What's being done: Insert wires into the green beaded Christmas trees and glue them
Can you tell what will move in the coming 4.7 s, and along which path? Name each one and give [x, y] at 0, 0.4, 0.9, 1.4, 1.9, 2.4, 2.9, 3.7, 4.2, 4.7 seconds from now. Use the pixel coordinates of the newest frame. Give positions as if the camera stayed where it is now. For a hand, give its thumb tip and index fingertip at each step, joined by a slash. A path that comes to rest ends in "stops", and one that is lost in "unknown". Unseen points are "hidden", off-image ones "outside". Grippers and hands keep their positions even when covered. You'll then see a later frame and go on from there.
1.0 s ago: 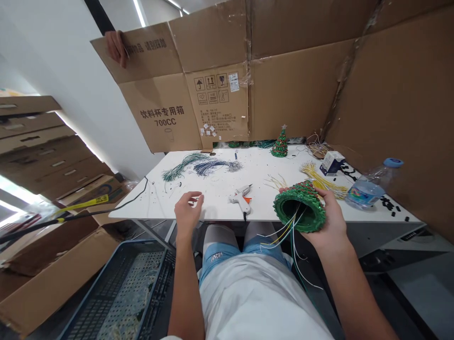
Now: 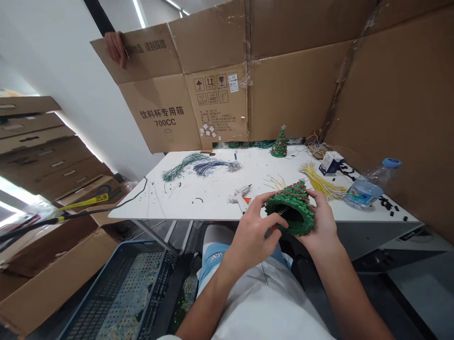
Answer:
green Christmas tree with red garland: [292, 207] [293, 207] [291, 207] [292, 205] [290, 206] [286, 209] [287, 209] [282, 210] [292, 204] [288, 209]
left hand: [273, 228]/[289, 229] [280, 226]/[291, 226] [293, 230]/[290, 228] [291, 228]/[291, 227] [291, 227]/[290, 225] [292, 210]/[294, 210] [290, 209]/[293, 212] [283, 208]/[283, 216] [283, 207]/[285, 213] [289, 217]/[287, 211]

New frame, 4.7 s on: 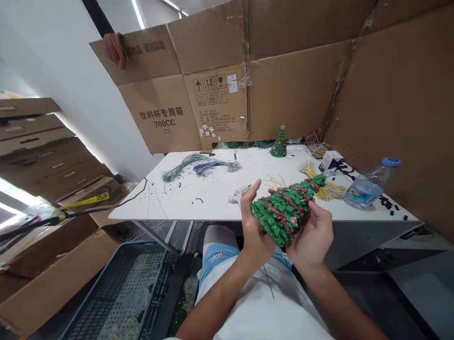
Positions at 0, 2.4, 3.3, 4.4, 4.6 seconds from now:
green Christmas tree with red garland: [285, 210] [290, 221] [287, 221] [284, 214] [284, 213]
left hand: [286, 218]/[284, 212] [291, 234]/[272, 219] unknown
right hand: [307, 202]/[299, 193] [311, 211]/[296, 194] [310, 216]/[298, 203] [302, 201]/[287, 191] [303, 199]/[287, 190]

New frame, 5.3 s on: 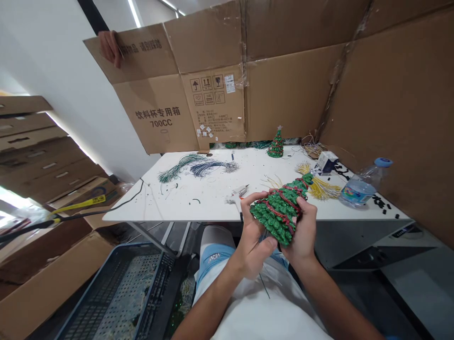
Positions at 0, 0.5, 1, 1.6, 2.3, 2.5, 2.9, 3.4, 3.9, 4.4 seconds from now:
green Christmas tree with red garland: [279, 210] [271, 204] [207, 140] [199, 165] [218, 169] [213, 172] [210, 177] [219, 178] stops
white hot glue gun with orange trigger: [235, 197] [235, 197] [235, 197] [234, 197] [258, 186] [257, 186] [251, 194] [249, 197] stops
left hand: [282, 241]/[277, 198] [283, 223]/[259, 196] [192, 144]/[194, 147] [193, 166]/[185, 172] [214, 169]/[206, 168] [211, 175]/[202, 169] [213, 182]/[201, 171] [223, 185]/[217, 183] [226, 186]/[221, 189] [224, 187]/[220, 190]
right hand: [298, 196]/[283, 190] [284, 193]/[280, 190] [270, 187]/[269, 191] [241, 210]/[241, 202] [256, 200]/[260, 188] [250, 199]/[251, 192] [247, 202]/[243, 198] [246, 203]/[238, 205] stops

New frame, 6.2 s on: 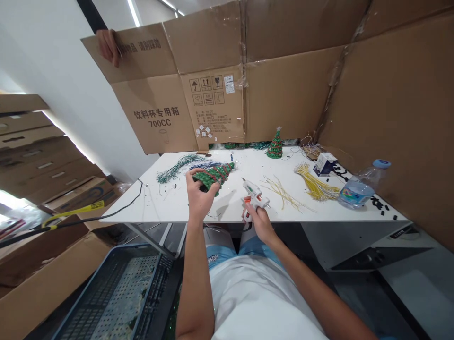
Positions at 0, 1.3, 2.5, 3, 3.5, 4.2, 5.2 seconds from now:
green Christmas tree with red garland: [212, 177] [272, 203] stops
left hand: [218, 183]/[210, 178] [279, 224]/[256, 192] [281, 232]/[253, 190] [280, 235]/[266, 204] unknown
right hand: [247, 203]/[244, 202] [296, 201]/[276, 187] [290, 203]/[274, 182] [290, 203]/[273, 185] [290, 203]/[273, 184] [290, 202]/[272, 187] [288, 202]/[276, 187]

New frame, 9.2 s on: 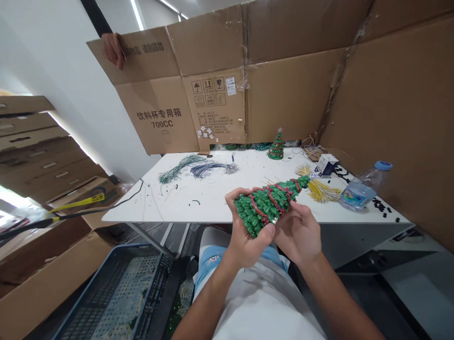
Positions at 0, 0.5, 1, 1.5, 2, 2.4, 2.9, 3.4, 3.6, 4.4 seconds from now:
left hand: [274, 224]/[250, 195] [273, 223]/[251, 195] [258, 216]/[248, 194] [261, 215]/[250, 195] [274, 223]/[253, 197] stops
right hand: [286, 198]/[269, 183] [282, 197]/[269, 191] [287, 202]/[269, 186] [286, 196]/[273, 189] [284, 198]/[274, 191] [284, 200]/[274, 192] [282, 200]/[273, 190] [286, 201]/[278, 191] [283, 202]/[275, 193] [282, 200]/[274, 192]

